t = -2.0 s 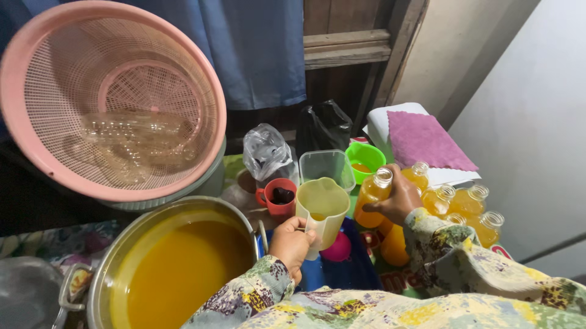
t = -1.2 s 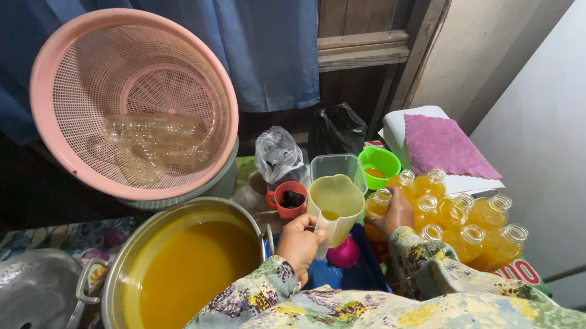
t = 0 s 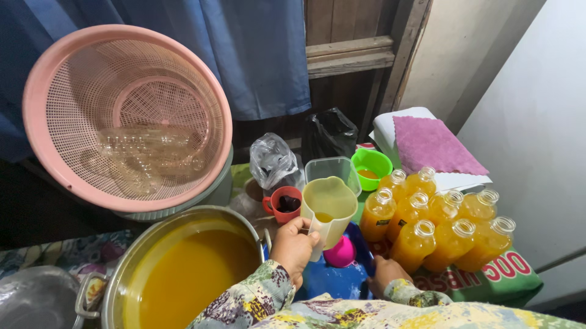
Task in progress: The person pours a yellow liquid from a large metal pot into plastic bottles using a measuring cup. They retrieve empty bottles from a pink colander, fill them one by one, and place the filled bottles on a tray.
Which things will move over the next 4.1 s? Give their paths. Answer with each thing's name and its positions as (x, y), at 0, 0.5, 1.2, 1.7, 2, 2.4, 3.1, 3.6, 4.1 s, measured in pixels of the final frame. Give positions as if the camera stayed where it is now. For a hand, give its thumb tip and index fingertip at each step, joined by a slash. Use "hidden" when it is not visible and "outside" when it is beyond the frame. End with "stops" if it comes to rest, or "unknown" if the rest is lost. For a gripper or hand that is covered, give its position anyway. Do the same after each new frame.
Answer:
translucent measuring cup: (328, 211) (322, 213) (313, 210) (318, 243) (321, 253) (295, 265) stops
large metal pot: (185, 277) (185, 277) (185, 277) (185, 277) (185, 277) (185, 277) (194, 284) (183, 291) (161, 297)
left hand: (318, 232)/(321, 229) (313, 234)/(316, 232) (314, 232)/(315, 230) (324, 264)/(321, 266) (273, 248)/(270, 245) (156, 259)/(154, 260) (106, 291)/(109, 282) (99, 293)/(103, 282) (72, 305)/(77, 292)
right hand: (368, 280)/(375, 264) (377, 284)/(380, 264) (330, 229)/(319, 248) (336, 246)/(342, 246) (339, 252)/(347, 246) (275, 237)/(282, 221) (280, 228)/(279, 226) (278, 237)/(278, 232) (261, 241)/(263, 234)

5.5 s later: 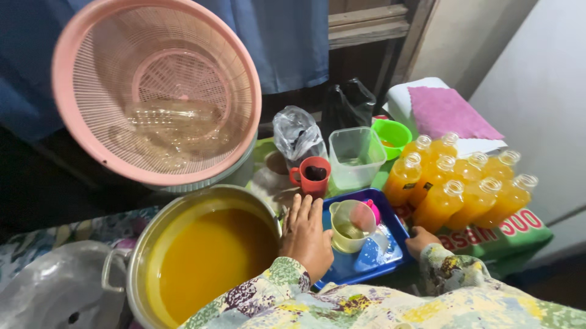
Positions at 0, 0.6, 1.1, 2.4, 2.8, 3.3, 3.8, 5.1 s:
blue plastic tray: (355, 239) (335, 237) (331, 248) stops
clear labeled plastic bottle: (172, 115) (172, 115) (172, 115) (172, 115) (172, 115) (171, 124) (179, 128) (298, 148)
left hand: (329, 234)/(317, 200) (339, 232)/(322, 201) (308, 201)/(281, 158) (162, 147)/(127, 113) (158, 137)/(130, 110) (154, 138)/(129, 111) (162, 133)/(137, 113) (291, 155)/(274, 136)
right hand: (407, 238)/(411, 228) (387, 239)/(383, 227) (327, 188)/(336, 140) (173, 156)/(176, 123) (168, 142)/(174, 115) (171, 143)/(184, 131) (185, 133)/(192, 143) (287, 169)/(286, 137)

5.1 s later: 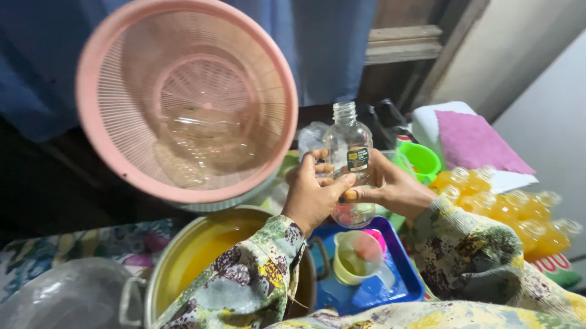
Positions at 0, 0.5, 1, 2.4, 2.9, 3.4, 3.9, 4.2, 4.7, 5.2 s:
translucent measuring cup: (357, 257) (357, 257) (352, 254) (353, 227) (247, 254) (220, 277) (222, 271) (227, 275) (260, 274) (263, 251)
clear labeled plastic bottle: (349, 168) (405, 194) (421, 210) (419, 182) (376, 216) (373, 237) stops
left hand: (352, 178)/(328, 154) (386, 231)/(368, 221) (387, 273)/(366, 279) (349, 248)/(356, 255) (241, 266)/(246, 283) (238, 291)/(234, 294) (243, 289)/(244, 289) (251, 292)/(249, 293) (254, 274)/(253, 288) (247, 242)/(244, 259)
right hand: (351, 193)/(343, 156) (411, 224)/(410, 187) (433, 234)/(435, 197) (472, 168)/(429, 165) (390, 217)/(397, 181) (377, 255)/(380, 201) (372, 261)/(376, 201) (364, 266)/(371, 204) (372, 261)/(374, 208) (369, 262)/(372, 215)

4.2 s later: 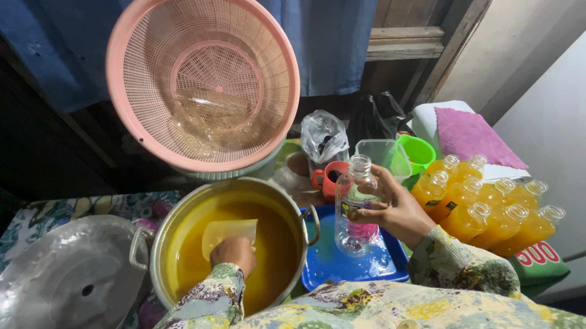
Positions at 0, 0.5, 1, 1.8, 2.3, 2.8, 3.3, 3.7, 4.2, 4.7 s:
translucent measuring cup: (230, 237) (260, 237) (264, 211) (303, 170) (324, 160) (339, 162) (344, 162) stops
clear labeled plastic bottle: (358, 206) (360, 207) (363, 206) (369, 203) stops
left hand: (251, 251)/(249, 253) (254, 234)/(253, 247) (249, 198)/(246, 214) (284, 145)/(283, 160) (312, 126)/(302, 143) (335, 125)/(319, 135) (344, 126)/(328, 133) (347, 123)/(330, 127) (351, 122)/(330, 128) (353, 125)/(329, 132)
right hand: (352, 216)/(361, 166) (360, 214)/(365, 172) (357, 216)/(363, 178) (360, 214)/(369, 179) (361, 223)/(371, 175) (361, 222)/(368, 176) (362, 221)/(370, 174) (361, 221)/(367, 176) stops

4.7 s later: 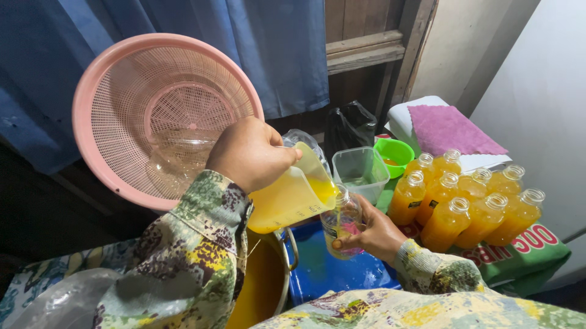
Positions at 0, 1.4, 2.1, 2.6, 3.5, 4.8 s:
left hand: (296, 154)/(278, 163) (300, 153)/(285, 155) (301, 151)/(287, 151) (302, 151)/(286, 153) stops

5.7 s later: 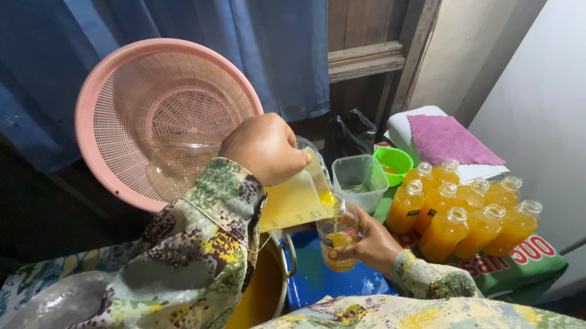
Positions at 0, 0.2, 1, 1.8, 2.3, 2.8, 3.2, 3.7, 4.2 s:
translucent measuring cup: (295, 194) (295, 193) (296, 194) (298, 200) (300, 203) (308, 211) (312, 216) (315, 219) (317, 219)
clear labeled plastic bottle: (339, 233) (339, 233) (338, 236) (339, 240) (338, 242) (340, 247) stops
left hand: (303, 158)/(289, 162) (303, 158)/(289, 160) (300, 160)/(290, 163) (300, 164)/(292, 165) (300, 168)/(294, 170) (313, 180)/(306, 176) (313, 182)/(308, 179) (318, 182)/(310, 181) (319, 181)/(314, 180)
right hand: (331, 256)/(333, 208) (331, 257)/(332, 208) (331, 259)/(332, 209) (331, 262)/(332, 214) (330, 265)/(331, 216) (333, 268)/(334, 222) stops

